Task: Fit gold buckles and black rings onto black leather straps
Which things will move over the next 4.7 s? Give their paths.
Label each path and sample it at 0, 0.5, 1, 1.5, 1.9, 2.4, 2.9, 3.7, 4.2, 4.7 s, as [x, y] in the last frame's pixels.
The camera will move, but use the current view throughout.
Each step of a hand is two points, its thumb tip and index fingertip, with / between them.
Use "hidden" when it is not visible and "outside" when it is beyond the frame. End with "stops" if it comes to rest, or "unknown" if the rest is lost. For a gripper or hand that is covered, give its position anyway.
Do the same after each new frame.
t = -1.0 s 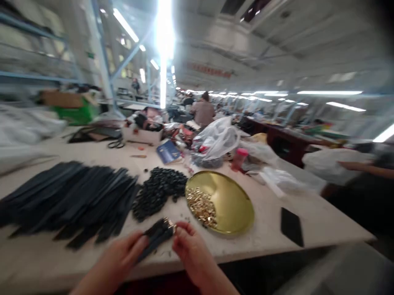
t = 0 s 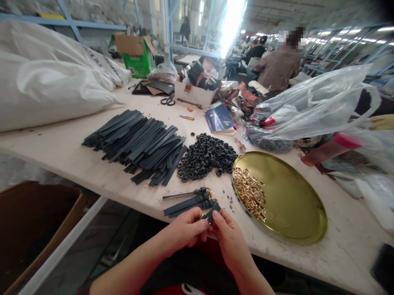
black leather strap with gold buckle: [208, 217] [215, 222] [212, 221] [209, 205] [199, 197] [208, 205] [208, 219] [213, 221] [215, 234] [216, 244]
small black ring: hidden hidden hidden hidden [217, 171] [214, 208] [215, 223] [224, 222] [220, 236] [217, 248]
left hand: [212, 221]/[208, 227] [216, 231]/[211, 237] [210, 223]/[208, 231] [209, 208]/[198, 210] [200, 198]/[200, 205] [213, 213]/[212, 223] [209, 222]/[210, 211] [225, 224]/[219, 222] [230, 244]/[224, 239] [224, 254]/[222, 248]
right hand: [213, 211]/[210, 218] [217, 223]/[215, 229] [215, 222]/[214, 223] [206, 206]/[206, 211] [217, 174]/[216, 177] [218, 208]/[216, 205] [226, 211]/[217, 218] [227, 215]/[226, 222] [223, 230]/[223, 232] [221, 246]/[221, 246]

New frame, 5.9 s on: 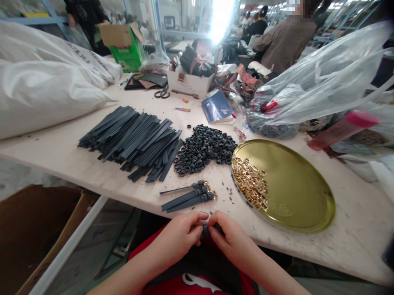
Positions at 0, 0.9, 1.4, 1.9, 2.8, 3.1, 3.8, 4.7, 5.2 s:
black leather strap with gold buckle: [206, 229] [197, 205] [187, 192] [178, 193] hidden hidden hidden hidden hidden
black leather strap: hidden hidden hidden [128, 136] [183, 209] [176, 206] [181, 220] [193, 202] [200, 211]
small black ring: hidden hidden hidden hidden hidden [209, 162] [216, 167] [204, 192] hidden
left hand: [201, 229]/[214, 221] [201, 219]/[199, 222] [186, 183]/[183, 182] [137, 139]/[138, 142] [181, 192]/[178, 193] [184, 184]/[179, 189] [189, 201]/[188, 198] [192, 206]/[194, 204] unknown
right hand: [212, 228]/[209, 231] [205, 210]/[200, 204] [199, 193]/[197, 192] [201, 191]/[200, 186] [189, 226]/[188, 236] [209, 166]/[207, 166] [215, 167]/[216, 172] [205, 191]/[204, 186] unknown

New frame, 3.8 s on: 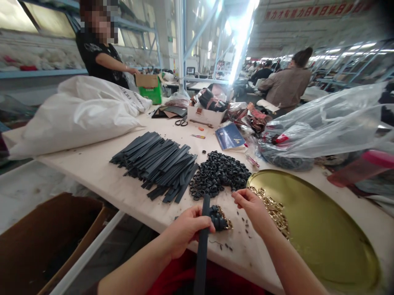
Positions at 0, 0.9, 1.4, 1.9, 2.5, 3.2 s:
black leather strap: [203, 244] [212, 228] [219, 238] [228, 250] [215, 219] [219, 222]
small black ring: [233, 194] [223, 218] hidden hidden hidden hidden
left hand: [210, 225]/[209, 222] [211, 232]/[212, 230] unknown
right hand: [233, 193]/[233, 198] [224, 217]/[223, 212] unknown

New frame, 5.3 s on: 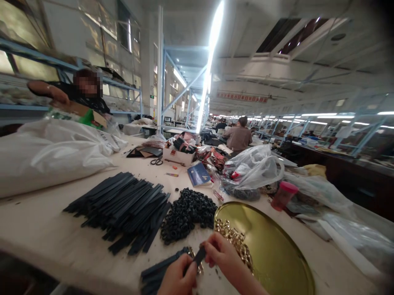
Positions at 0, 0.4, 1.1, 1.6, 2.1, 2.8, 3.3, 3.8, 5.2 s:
black leather strap: [198, 258] [194, 277] [193, 275] [193, 275] outside [186, 260] [189, 245] [189, 270] hidden
gold buckle: [203, 246] [199, 265] [190, 277] [192, 282] outside hidden hidden hidden hidden
small black ring: hidden hidden hidden hidden hidden [195, 224] [196, 239] [194, 269] hidden
right hand: [205, 243]/[208, 250] [203, 268]/[206, 263] [194, 273]/[194, 283] [196, 271]/[193, 284] outside [197, 227]/[196, 227] [198, 233]/[197, 238] [199, 264]/[197, 264] unknown

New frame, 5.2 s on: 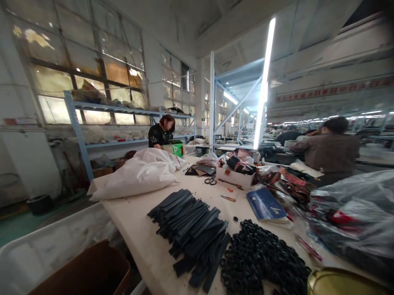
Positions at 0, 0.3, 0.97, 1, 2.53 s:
left hand: [240, 279]/[247, 280] outside outside outside outside

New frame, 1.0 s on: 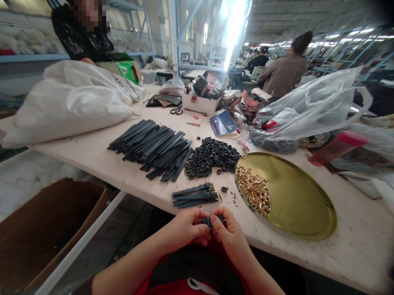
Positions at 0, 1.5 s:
left hand: [212, 229]/[214, 226] [213, 216]/[219, 206]

